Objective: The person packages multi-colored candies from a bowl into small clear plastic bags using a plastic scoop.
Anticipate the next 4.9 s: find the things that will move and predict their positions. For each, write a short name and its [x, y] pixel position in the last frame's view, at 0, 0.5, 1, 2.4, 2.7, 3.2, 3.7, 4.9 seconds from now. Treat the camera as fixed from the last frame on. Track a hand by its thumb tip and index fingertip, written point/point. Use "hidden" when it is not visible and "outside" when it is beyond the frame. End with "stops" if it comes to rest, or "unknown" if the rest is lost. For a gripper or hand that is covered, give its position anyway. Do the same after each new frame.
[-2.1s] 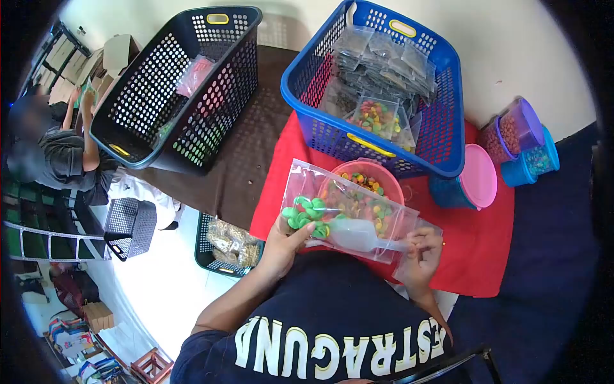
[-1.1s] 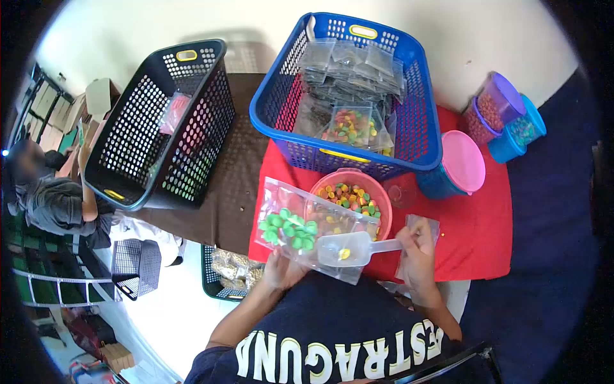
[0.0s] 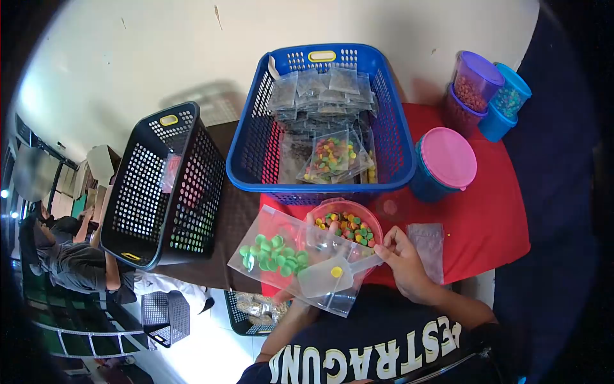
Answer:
clear plastic bag of green candies: [299, 260] [283, 261] [291, 262] [270, 258] [265, 254] [262, 251] [270, 251] [277, 249]
translucent plastic scoop: [335, 274] [374, 240] [366, 267] [341, 229] [345, 248] [353, 250] [349, 249] [356, 251]
left hand: [342, 247]/[314, 221] [258, 261]/[270, 245] [268, 260]/[284, 247] [260, 257]/[274, 246] [252, 250]/[270, 241] [251, 247]/[267, 238] [261, 247]/[275, 237] [266, 247]/[277, 237]
right hand: [376, 245]/[385, 247] [408, 223]/[416, 224] [399, 279]/[415, 273] [358, 242]/[364, 239] [371, 251]/[376, 250] [377, 263]/[381, 263] [371, 258]/[375, 254] [371, 254]/[376, 253]

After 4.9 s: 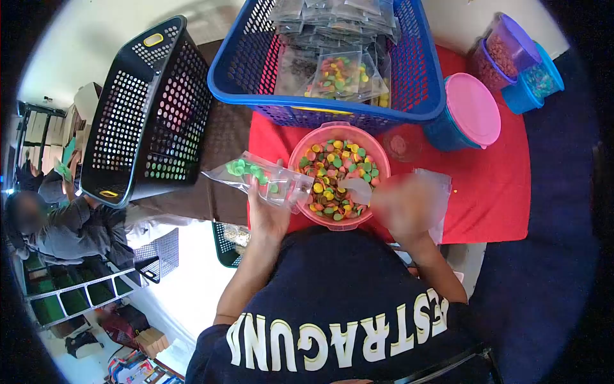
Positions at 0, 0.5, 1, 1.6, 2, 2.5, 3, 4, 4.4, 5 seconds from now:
translucent plastic scoop: [361, 192] [359, 189] [366, 180] [371, 169] [365, 167] [375, 162] [361, 167] [365, 160] [363, 163] [369, 169]
right hand: [379, 198]/[386, 198] [373, 194]/[381, 196] [382, 187]/[389, 190] [387, 181]/[393, 182] [389, 173]/[396, 174] [400, 169]/[407, 170] [392, 166]/[401, 170] [400, 168]/[407, 169] [398, 168]/[406, 169] [406, 165]/[413, 169]

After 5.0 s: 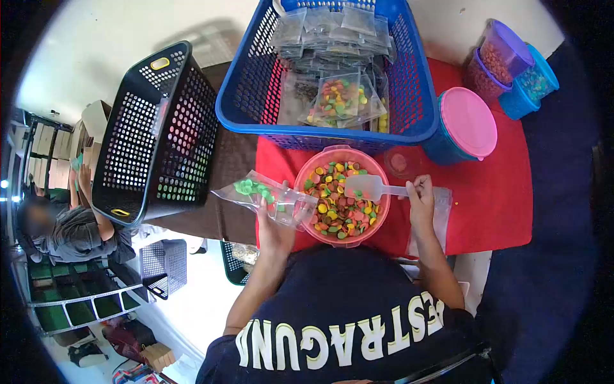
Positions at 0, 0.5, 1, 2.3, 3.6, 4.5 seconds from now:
translucent plastic scoop: [371, 188] [372, 189] [371, 190] [368, 195] [351, 208] [337, 218]
right hand: [407, 182]/[414, 186] [408, 181]/[414, 184] [408, 181]/[414, 185] [411, 182]/[416, 186] [378, 206]/[385, 206] [367, 212]/[375, 209]

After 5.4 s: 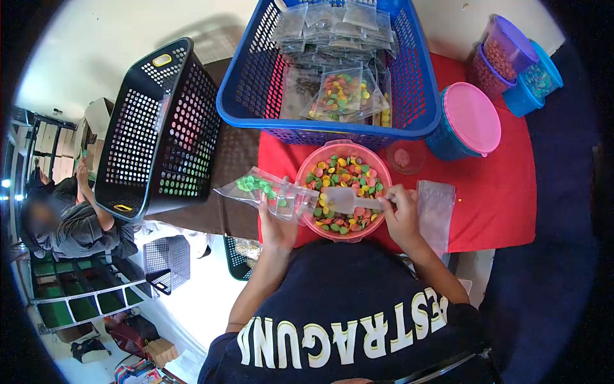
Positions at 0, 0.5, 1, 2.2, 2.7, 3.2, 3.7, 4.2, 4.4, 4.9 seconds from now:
clear plastic bag of green candies: [271, 194] [270, 193] [270, 193] [270, 194] [270, 194] [270, 193] [269, 193] [256, 209] [259, 216] [268, 226]
translucent plastic scoop: [347, 201] [345, 206] [338, 213] [334, 215] [343, 197] [334, 210] [332, 210] [331, 213] [330, 212] [310, 220]
left hand: [260, 195]/[271, 180] [261, 194]/[270, 179] [260, 195]/[271, 180] [260, 195]/[273, 180] [259, 196]/[269, 181] [260, 195]/[269, 180] [260, 195]/[271, 181] [248, 207]/[262, 196] [251, 212]/[264, 205] [258, 219]/[279, 213]
right hand: [379, 200]/[386, 197] [372, 209]/[377, 209] [367, 207]/[374, 203] [359, 215]/[364, 211] [368, 208]/[368, 206] [355, 213]/[359, 211] [358, 210]/[363, 206] [361, 214]/[367, 209] [362, 210]/[370, 208] [348, 216]/[358, 214]

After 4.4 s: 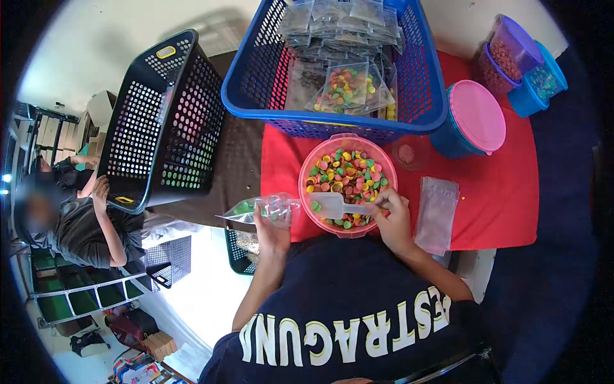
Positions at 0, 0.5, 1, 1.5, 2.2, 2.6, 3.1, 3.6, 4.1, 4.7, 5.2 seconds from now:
clear plastic bag of green candies: [262, 209] [271, 220] [265, 224] [262, 221] [261, 213] stops
translucent plastic scoop: [335, 206] [315, 214] [354, 204] [355, 198] [358, 201] [353, 201] [362, 188] [344, 197] [347, 197] [354, 196] [348, 205]
left hand: [254, 205]/[267, 198] [261, 212]/[283, 206] [246, 218]/[270, 211] [239, 219]/[268, 204] [246, 214]/[267, 198] [246, 214]/[268, 197] stops
right hand: [367, 205]/[375, 203] [354, 210]/[363, 208] [382, 212]/[393, 210] [385, 196]/[392, 195] [387, 197]/[395, 198] [385, 193]/[393, 193] [402, 181]/[409, 186] [372, 201]/[378, 201] [374, 199]/[383, 197] [379, 197]/[387, 197] [365, 207]/[371, 207]

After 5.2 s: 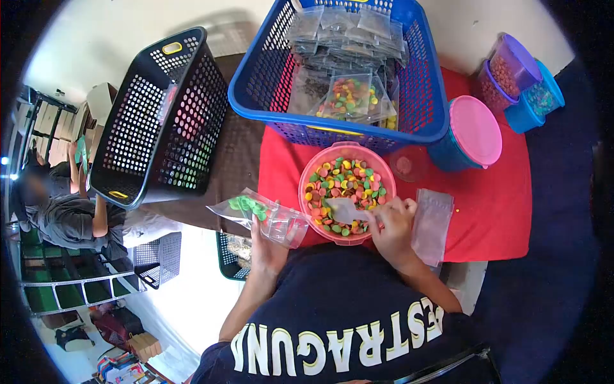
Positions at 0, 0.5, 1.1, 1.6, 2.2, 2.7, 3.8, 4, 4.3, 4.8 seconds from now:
clear plastic bag of green candies: [263, 216] [264, 220] [261, 211] [255, 205] [260, 189] [251, 173] [255, 193] [259, 197] [283, 200] [306, 197]
translucent plastic scoop: [349, 212] [351, 203] [350, 203] [345, 208] [323, 216] [364, 213] [373, 202] [357, 206] hidden hidden
left hand: [250, 215]/[272, 203] [251, 218]/[273, 207] [245, 207]/[271, 197] [238, 201]/[264, 192] [248, 178]/[275, 180] [243, 176]/[277, 166] [251, 202]/[272, 180] [258, 213]/[277, 183] [305, 230]/[306, 176] [304, 268]/[307, 230]
right hand: [366, 215]/[372, 215] [376, 193]/[384, 191] [376, 195]/[385, 196] [376, 201]/[384, 204] [373, 222]/[383, 228] [406, 231]/[415, 236] [402, 212]/[409, 207] [377, 203]/[383, 197] [352, 200]/[353, 192] [352, 195]/[357, 192]

